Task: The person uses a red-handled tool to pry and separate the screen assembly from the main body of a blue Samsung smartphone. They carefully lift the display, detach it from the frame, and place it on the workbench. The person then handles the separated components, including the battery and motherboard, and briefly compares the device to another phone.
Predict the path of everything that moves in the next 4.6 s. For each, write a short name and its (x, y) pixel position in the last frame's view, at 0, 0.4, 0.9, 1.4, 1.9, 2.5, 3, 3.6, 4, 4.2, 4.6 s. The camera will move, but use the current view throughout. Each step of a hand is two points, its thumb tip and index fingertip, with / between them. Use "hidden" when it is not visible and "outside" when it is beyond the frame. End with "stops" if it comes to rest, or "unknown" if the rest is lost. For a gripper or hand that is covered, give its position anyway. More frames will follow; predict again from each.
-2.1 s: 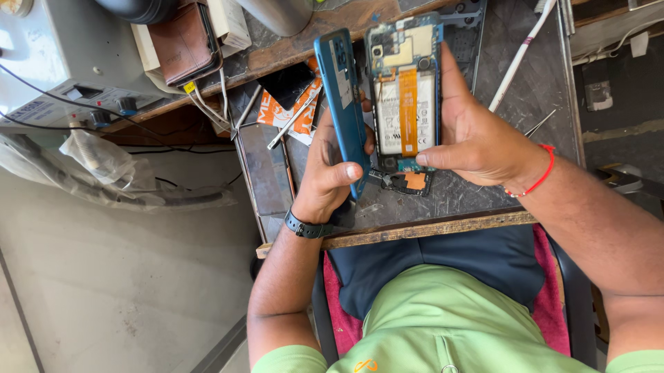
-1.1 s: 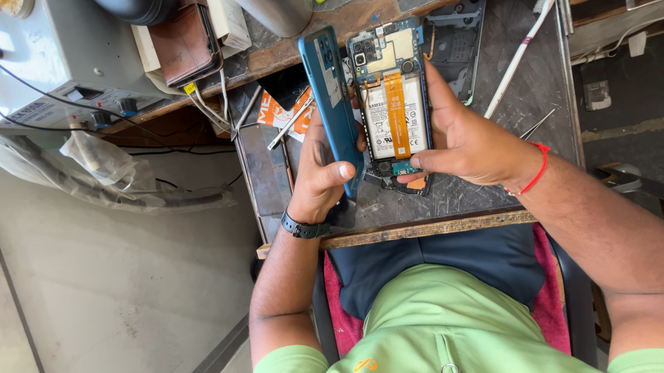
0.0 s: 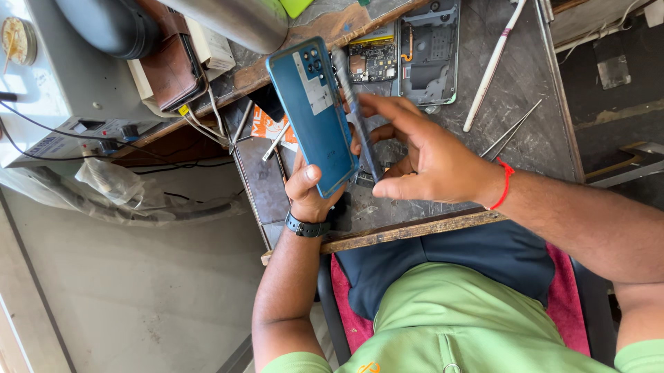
Samsung phone body with exposed battery: (358, 116) (380, 93) (365, 112) (363, 129) (363, 120) (368, 111) (419, 53) (350, 143) (346, 149) (350, 147) (351, 151)
blue phone back cover: (314, 116) (351, 126) (326, 134) (321, 137) (331, 138) (312, 130) (337, 119) (314, 100) stops
red-handled screwdriver: hidden (323, 136) (309, 140) (302, 139) (307, 143) (296, 135) (293, 135) (289, 136) (293, 132) (298, 127) (300, 130)
left hand: (313, 169)/(336, 114) (354, 182)/(332, 101) (322, 170)/(324, 107) (316, 161)/(324, 122) (330, 162)/(326, 119) (311, 155)/(310, 115) (333, 129)/(306, 113) (325, 126)/(320, 114) (333, 129)/(317, 120) (337, 123)/(323, 118) (339, 128)/(326, 120)
right hand: (378, 191)/(358, 97) (386, 147)/(376, 83) (383, 155)/(368, 95) (385, 165)/(365, 110) (385, 162)/(366, 106) (390, 148)/(371, 88) (417, 98)/(421, 22) (376, 167)/(349, 114) (426, 222)/(412, 198) (481, 372)/(482, 352) (502, 365)/(501, 346)

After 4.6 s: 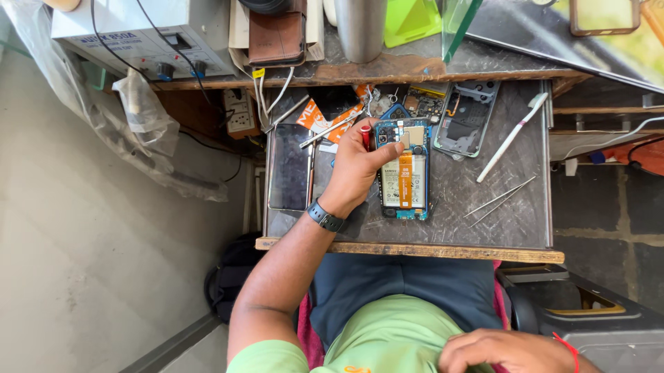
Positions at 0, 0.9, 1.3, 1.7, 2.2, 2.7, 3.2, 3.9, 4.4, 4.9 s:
Samsung phone body with exposed battery: (403, 169) (410, 193) (413, 168) (413, 163) (421, 170) (423, 172) (434, 166) (453, 156) (442, 165) (437, 167)
left hand: (401, 146)/(393, 136) (409, 166)/(412, 122) (396, 145)/(406, 137) (403, 145)/(405, 130) (396, 137)/(401, 136) (396, 138)/(398, 142) (362, 116)/(378, 115) (354, 128)/(345, 127) (353, 133)/(345, 131) (408, 155)/(406, 122)
right hand: outside (427, 178)/(387, 160) (422, 156)/(402, 147) (425, 153)/(414, 138) (426, 160)/(419, 146) (424, 159)/(417, 146) (435, 151)/(432, 138) (455, 142)/(454, 130) (444, 152)/(437, 143) (439, 153)/(425, 136)

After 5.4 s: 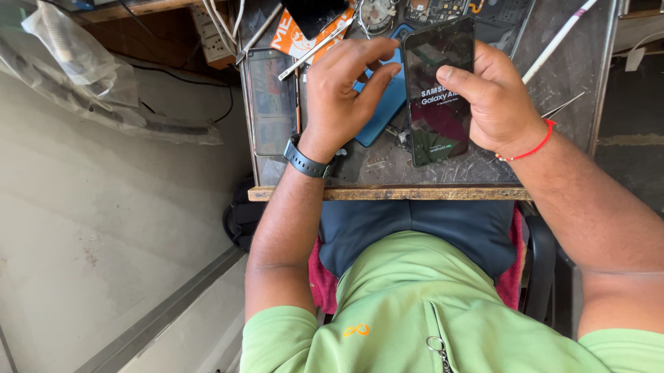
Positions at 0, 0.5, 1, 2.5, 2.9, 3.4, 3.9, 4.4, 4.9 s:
Samsung phone body with exposed battery: (440, 93) (455, 82) (457, 82) (455, 86) (454, 88) (457, 84) (464, 82) (460, 71) (436, 67)
left hand: (395, 65)/(392, 46) outside/(481, 354) outside outside outside outside/(497, 365) (467, 47)/outside (451, 69)/(452, 45) (419, 35)/(437, 33)
right hand: (441, 74)/(424, 51) (459, 61)/(449, 43) (462, 62)/(452, 42) (461, 67)/(446, 48) (460, 69)/(447, 48) (462, 65)/(448, 48) (463, 60)/(453, 44) (484, 53)/(469, 35) (477, 57)/(446, 42)

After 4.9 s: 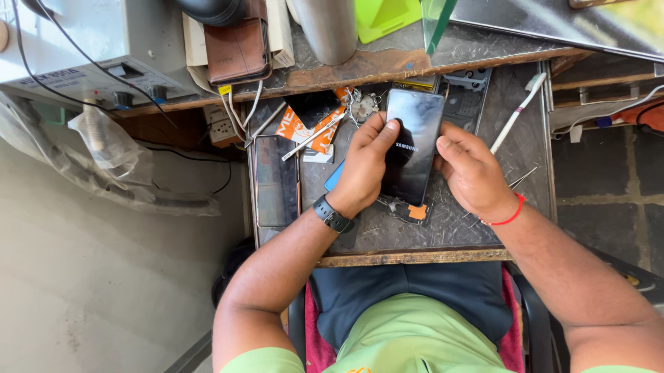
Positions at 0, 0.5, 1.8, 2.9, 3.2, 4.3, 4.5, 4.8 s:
Samsung phone body with exposed battery: (411, 146) (384, 159) (390, 168) (388, 168) (391, 167) (351, 153) (357, 156) (357, 153)
left hand: (395, 123)/(409, 121) (380, 117)/(403, 132) (385, 128)/(427, 144) (384, 126)/(422, 138) (384, 126)/(427, 134) (331, 115)/(394, 110) (331, 116)/(402, 113) (318, 118)/(387, 132)
right hand: (441, 140)/(417, 128) (407, 188)/(398, 148) (396, 209)/(397, 153) (400, 219)/(394, 153) (410, 209)/(395, 153) (398, 192)/(399, 196) (395, 193)/(396, 196) (394, 194)/(392, 197)

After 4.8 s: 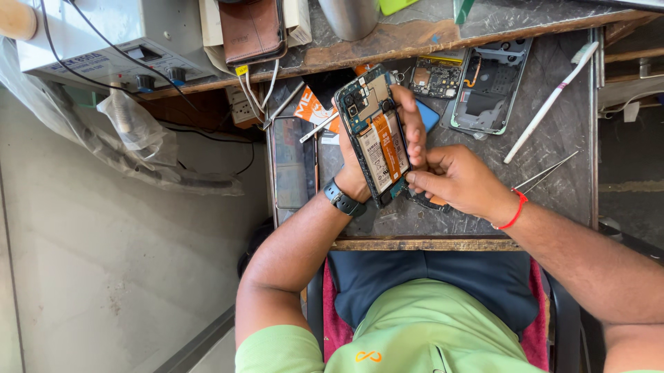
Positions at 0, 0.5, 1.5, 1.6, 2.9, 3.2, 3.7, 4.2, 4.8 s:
Samsung phone body with exposed battery: (373, 135) (421, 106) (423, 138) (426, 140) (434, 119) (435, 118) (425, 119) (407, 105) (398, 104)
left hand: (333, 97)/(405, 111) (414, 98)/(414, 79) (391, 116)/(390, 134) (392, 114)/(388, 134) (408, 99)/(427, 91) (411, 101)/(430, 93) (405, 95)/(420, 88) (366, 78)/(384, 66) (356, 77)/(374, 69)
right hand: (411, 177)/(410, 181) (470, 117)/(435, 121) (472, 119)/(441, 119) (475, 116)/(440, 120) (466, 114)/(430, 90) (468, 114)/(432, 94) (474, 112)/(418, 101) (426, 191)/(422, 182) (422, 192)/(418, 182)

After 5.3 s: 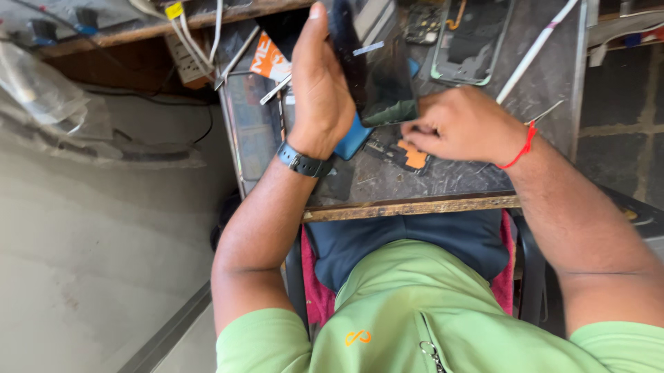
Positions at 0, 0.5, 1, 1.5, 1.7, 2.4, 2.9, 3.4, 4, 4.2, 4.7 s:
Samsung phone body with exposed battery: (371, 54) (390, 55) (400, 55) (406, 65) (404, 67) (405, 58) (415, 55) (407, 56) stops
left hand: (316, 12)/outside (346, 19)/outside (367, 14)/(386, 7) (373, 24)/(397, 18) (374, 28)/(396, 20) (351, 30)/(397, 17) (366, 30)/(412, 23) (359, 27)/(406, 13) (358, 30)/(396, 11) (358, 29)/(397, 13) (359, 33)/(398, 21)
right hand: (408, 140)/(416, 136) (572, 0)/outside (610, 366)/(502, 326) outside (467, 225)/(469, 216) (440, 60)/(440, 80) (448, 62)/(436, 78) (442, 79)/(448, 68) (469, 30)/(460, 25) (467, 23)/(462, 12) (460, 19)/(453, 20)

